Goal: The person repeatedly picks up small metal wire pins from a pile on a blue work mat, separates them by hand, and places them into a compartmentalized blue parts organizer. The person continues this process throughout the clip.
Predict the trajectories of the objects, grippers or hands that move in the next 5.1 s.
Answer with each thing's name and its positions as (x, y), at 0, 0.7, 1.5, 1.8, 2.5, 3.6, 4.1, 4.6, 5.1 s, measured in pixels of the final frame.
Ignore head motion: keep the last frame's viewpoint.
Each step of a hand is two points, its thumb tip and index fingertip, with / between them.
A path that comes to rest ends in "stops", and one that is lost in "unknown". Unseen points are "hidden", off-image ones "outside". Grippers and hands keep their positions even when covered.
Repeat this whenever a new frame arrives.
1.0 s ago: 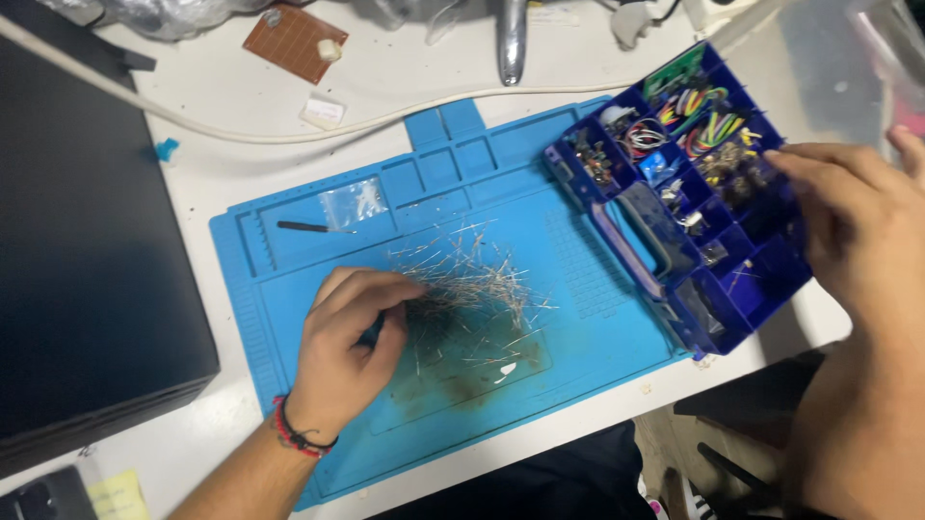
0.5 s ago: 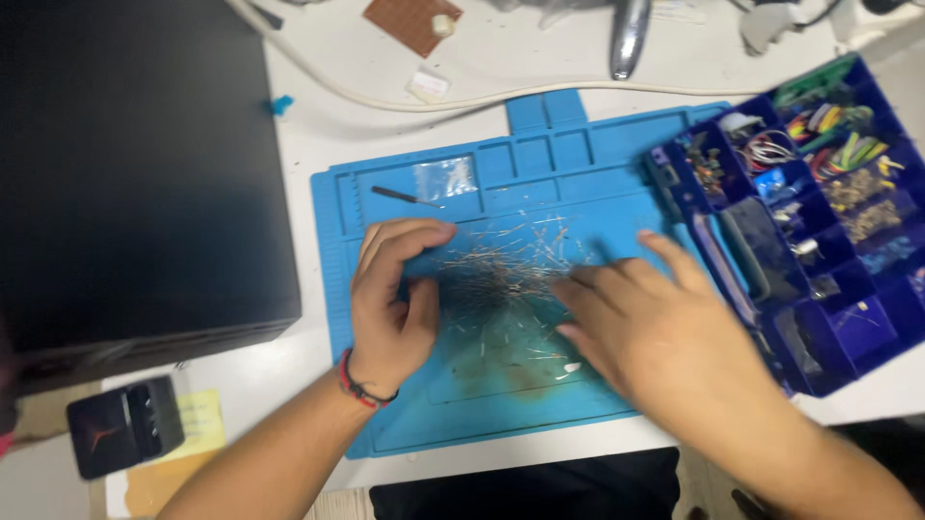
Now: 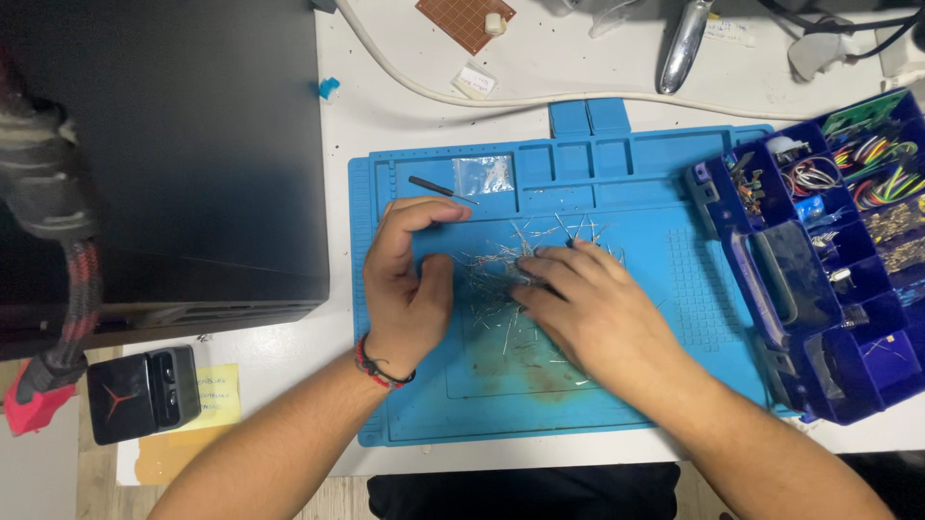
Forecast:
small metal wire pin: hidden hidden (544, 278) (553, 286) (557, 300) (557, 310) (559, 310) stops
left hand: (430, 261)/(458, 220) (475, 278)/(525, 233) (532, 302)/(546, 270) (539, 292)/(547, 289) (548, 303)/(558, 300) (551, 308)/(561, 306) (554, 320)/(561, 306) (547, 308)/(556, 309) (551, 323)/(561, 318)
right hand: (525, 314)/(513, 292) (555, 281)/(554, 263) (555, 281)/(548, 277) (557, 286)/(556, 278) (558, 301)/(562, 301) (557, 309)/(562, 309) (557, 307)/(563, 308) (558, 307)/(565, 310) (565, 312)/(569, 312)

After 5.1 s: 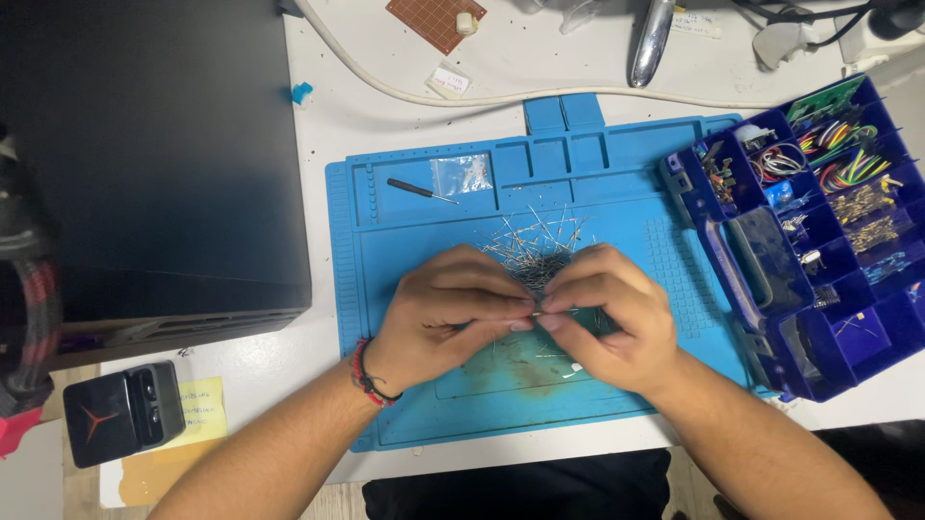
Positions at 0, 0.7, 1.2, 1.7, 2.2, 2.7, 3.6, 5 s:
small metal wire pin: (538, 313) (924, 289) hidden hidden hidden hidden hidden hidden
small metal wire pin: hidden hidden hidden hidden hidden (527, 278) (525, 290) (532, 308)
left hand: (528, 321)/(536, 316) (530, 315)/(536, 309) (531, 306)/(532, 306) (468, 259)/(491, 238) (441, 263)/(472, 217) (520, 294)/(526, 259) (517, 294)/(525, 274) (519, 304)/(530, 307)
right hand: (542, 309)/(546, 309) outside outside (597, 303)/(601, 244) (518, 296)/(519, 288) (531, 280)/(534, 268) (527, 289)/(532, 291) (531, 302)/(537, 308)

